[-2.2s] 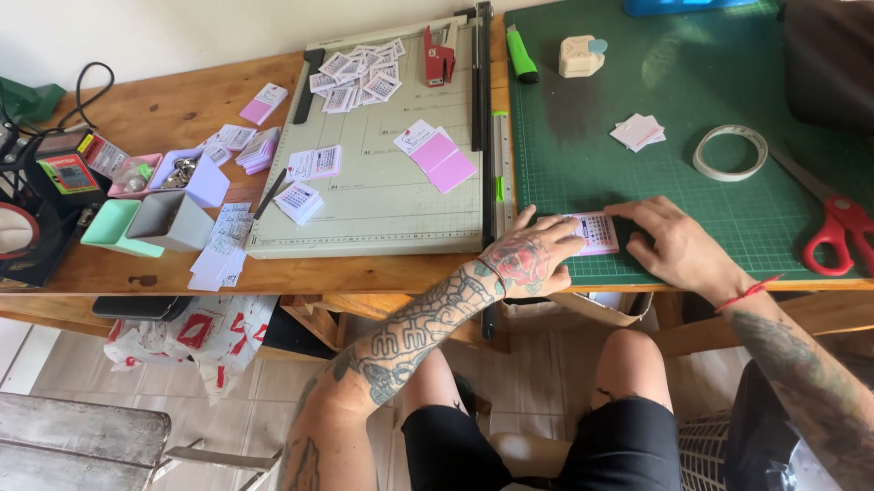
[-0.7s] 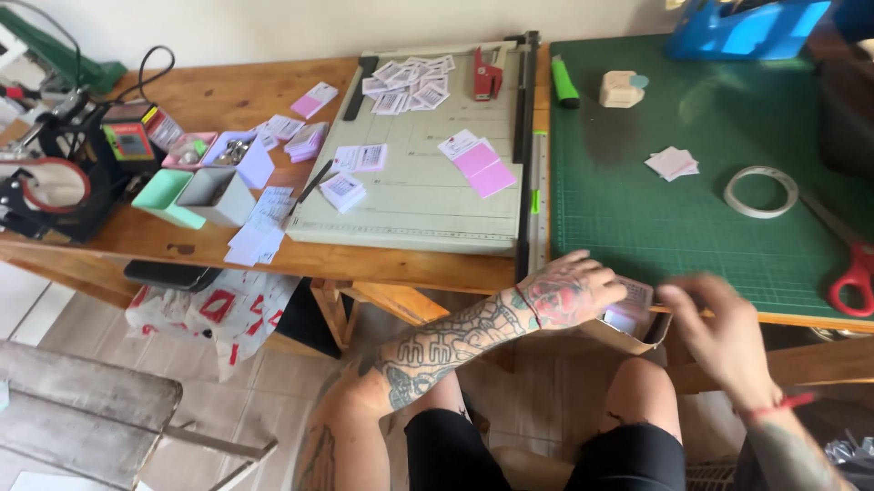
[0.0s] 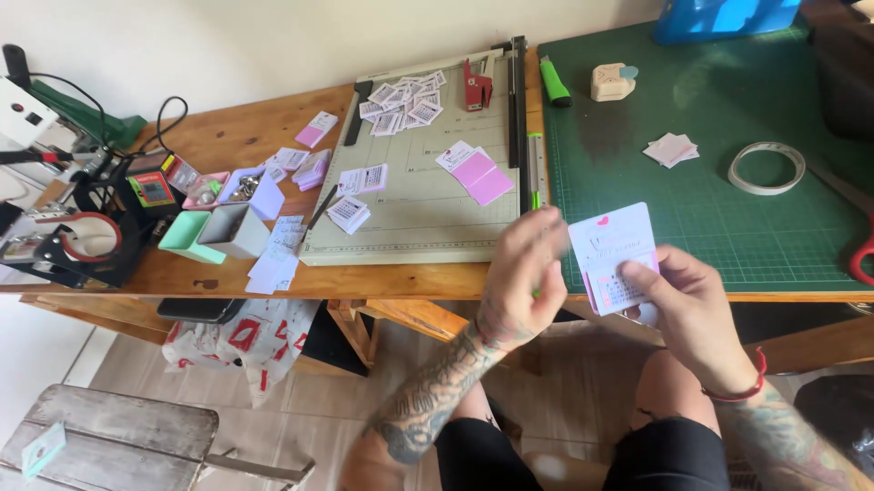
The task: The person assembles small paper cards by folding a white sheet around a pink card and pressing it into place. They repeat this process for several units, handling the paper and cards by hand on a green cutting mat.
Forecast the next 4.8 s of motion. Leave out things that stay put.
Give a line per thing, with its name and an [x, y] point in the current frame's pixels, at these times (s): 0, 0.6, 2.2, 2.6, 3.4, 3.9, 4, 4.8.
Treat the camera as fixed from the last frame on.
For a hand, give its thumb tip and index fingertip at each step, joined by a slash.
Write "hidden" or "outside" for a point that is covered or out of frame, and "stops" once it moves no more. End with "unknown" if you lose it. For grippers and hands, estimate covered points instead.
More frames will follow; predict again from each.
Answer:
pink and white card with mini calendar: [615, 256] [606, 238] [369, 169] stops
pink and white card: [466, 162] [466, 162] [443, 159] [493, 185] [589, 234] stops
small white calendar pad: [669, 149] [669, 149] [669, 149] [669, 149] [688, 137] [687, 228] [696, 240] [723, 286]
left hand: [568, 264]/[585, 241] [584, 264]/[589, 252] [431, 178]/[438, 157] [591, 203]/[599, 194] [549, 375]/[544, 325] [664, 238]/[666, 194] [671, 249]/[676, 205] [683, 267]/[694, 266]
right hand: [631, 271]/[631, 281] [621, 247]/[615, 246] [669, 214]/[659, 213] [670, 210]/[664, 205] [684, 153]/[721, 114] [690, 255]/[707, 195] [699, 247]/[687, 217] [701, 302]/[684, 265]

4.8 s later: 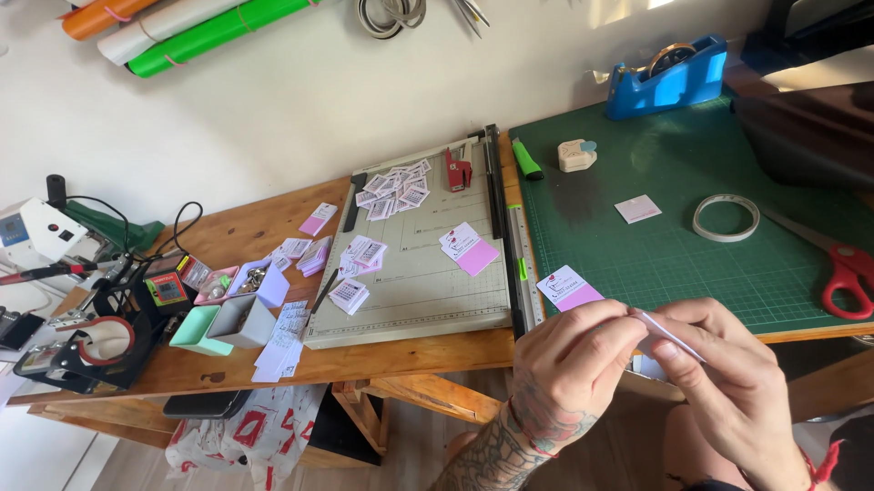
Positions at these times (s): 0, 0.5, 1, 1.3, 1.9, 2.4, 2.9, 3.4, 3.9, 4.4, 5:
pink and white card: [571, 293] [571, 293] [571, 293] [571, 293] [571, 293] [571, 293] [571, 293] [571, 293] [571, 293] [571, 293] [598, 303]
small white calendar pad: [666, 337] [658, 343] [662, 350] [672, 351] [731, 360] outside outside [732, 412] [632, 408] [720, 407] [707, 322]
left hand: [629, 323]/[635, 321] [626, 325]/[631, 319] [629, 330]/[629, 330] [645, 330]/[644, 319] [713, 338]/[719, 316] outside outside [755, 464]/[682, 356] [622, 451]/[583, 360] [606, 357]/[604, 315] [576, 312]/[582, 301]
right hand: [664, 352]/[642, 319] [661, 358]/[641, 320] [663, 358]/[641, 323] [682, 354]/[645, 335] [745, 357]/[701, 343] outside outside [759, 442]/[766, 440] [654, 455]/[650, 426] [719, 450]/[723, 411] [710, 356]/[706, 326]

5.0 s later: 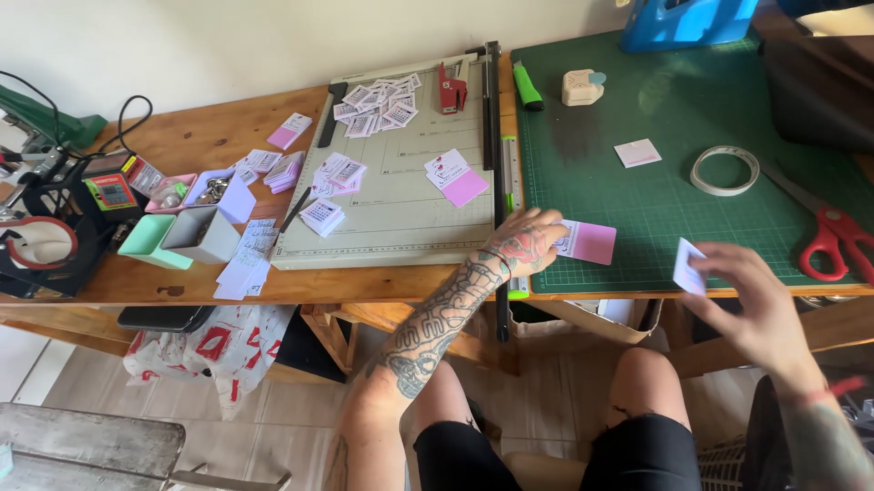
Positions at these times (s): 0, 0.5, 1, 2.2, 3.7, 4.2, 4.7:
small white calendar pad: [690, 266] [607, 230] [607, 237] stops
left hand: [558, 249]/[565, 239] [558, 254]/[572, 239] [559, 257]/[571, 243] [557, 258]/[568, 250] [555, 262]/[587, 246] stops
right hand: [686, 298]/[689, 269] [616, 253]/[600, 225] [616, 261]/[599, 237] stops

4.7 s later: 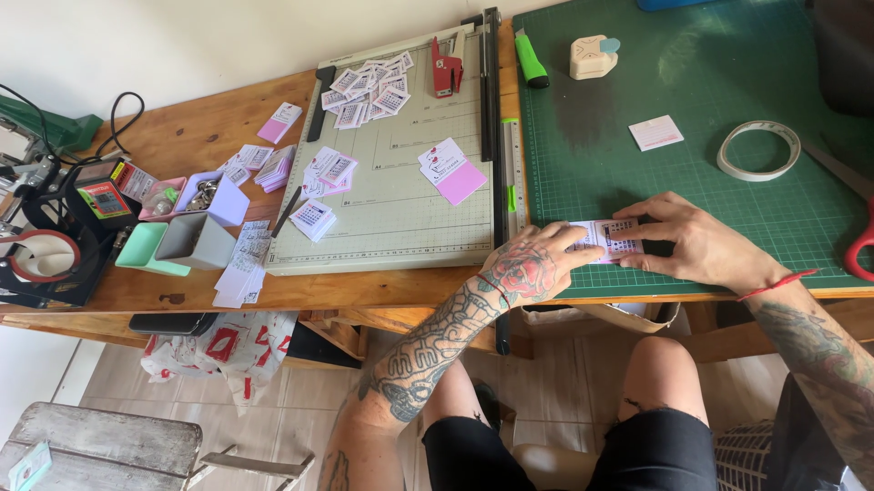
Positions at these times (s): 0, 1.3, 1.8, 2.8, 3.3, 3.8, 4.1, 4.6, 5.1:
pink and white card: [598, 241] [605, 241] [607, 242] [607, 237] [609, 299] [595, 231] [591, 222] [404, 104] [327, 170]
small white calendar pad: [620, 239] [620, 240] [621, 240] [624, 236] [616, 309] [602, 261] [595, 250] [429, 129] [337, 172]
left hand: [565, 267]/[598, 252] [569, 269]/[599, 249] [575, 275]/[598, 246] [597, 278]/[606, 234] [572, 306]/[602, 299] [595, 277]/[592, 257] [577, 263]/[584, 237] [380, 141]/[391, 135] [364, 160]/[368, 143]
right hand: [627, 266]/[610, 241] [650, 255]/[627, 249] [651, 255]/[625, 249] [659, 252]/[629, 242] [645, 309]/[617, 323] [613, 278]/[604, 278] [607, 238]/[606, 242] [630, 197]/[617, 199] [640, 204]/[629, 209]

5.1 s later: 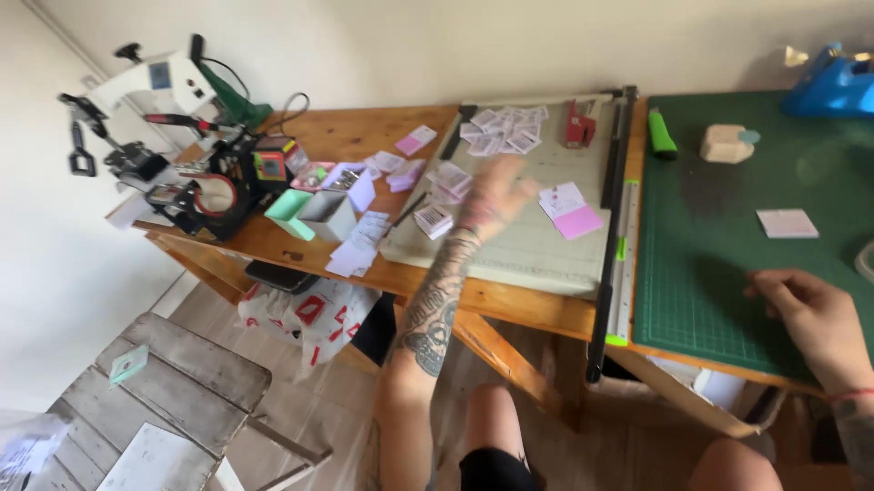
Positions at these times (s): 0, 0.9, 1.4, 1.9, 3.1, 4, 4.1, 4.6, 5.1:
pink and white card: [571, 211] [558, 242] [534, 164] [709, 288] [713, 280] stops
small white calendar pad: [787, 224] [787, 224] [787, 224] [788, 221] [822, 334] [819, 339] stops
left hand: [504, 174]/[510, 162] [550, 289]/[562, 245] [527, 184]/[531, 186] [732, 366]/[722, 315] [788, 345]/[807, 329] [793, 332]/[792, 333] [802, 326]/[800, 325] [805, 324]/[805, 322] [810, 317]/[800, 320]
right hand: [762, 276]/[748, 280] [768, 278]/[756, 283] [762, 283]/[747, 280] [764, 233]/[801, 206] [833, 352]/[838, 326] [834, 380]/[833, 343] [833, 379]/[833, 347] [828, 377]/[830, 354] [827, 376]/[829, 346]

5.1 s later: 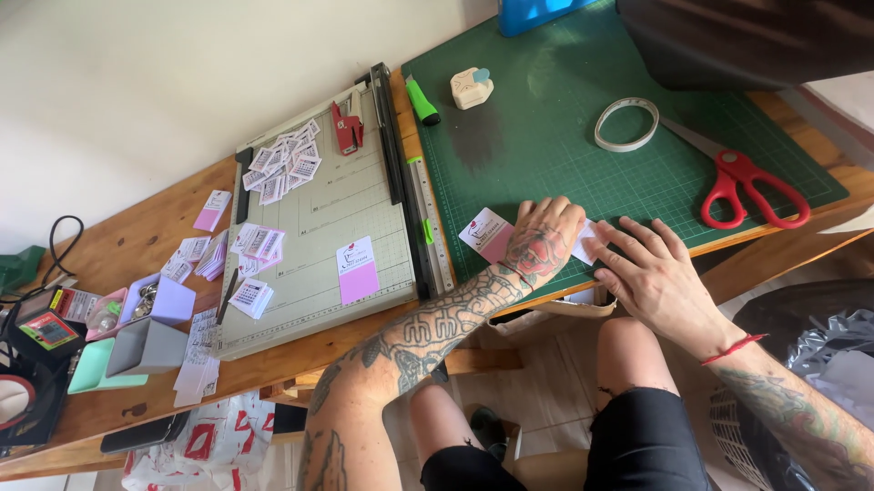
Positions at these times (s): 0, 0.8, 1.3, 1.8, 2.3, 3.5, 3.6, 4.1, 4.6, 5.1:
small white calendar pad: [587, 243] [589, 242] [588, 242] [587, 242] [610, 296] [613, 423] [615, 426] [613, 429] [597, 428] [598, 433]
left hand: [579, 222]/[575, 226] [573, 220]/[574, 227] [572, 219]/[580, 224] [583, 245]/[579, 233] [590, 305]/[588, 297] [593, 411]/[605, 397] [594, 409]/[607, 399] [595, 410]/[615, 405] [584, 391]/[594, 404] [581, 394]/[582, 394]
right hand: [597, 275]/[591, 247] [599, 273]/[588, 240] [600, 273]/[587, 240] [597, 275]/[594, 246] [668, 295]/[617, 306] [631, 404]/[610, 388] [630, 411]/[611, 392] [630, 421]/[616, 387] [618, 413]/[606, 381] [617, 403]/[600, 421]

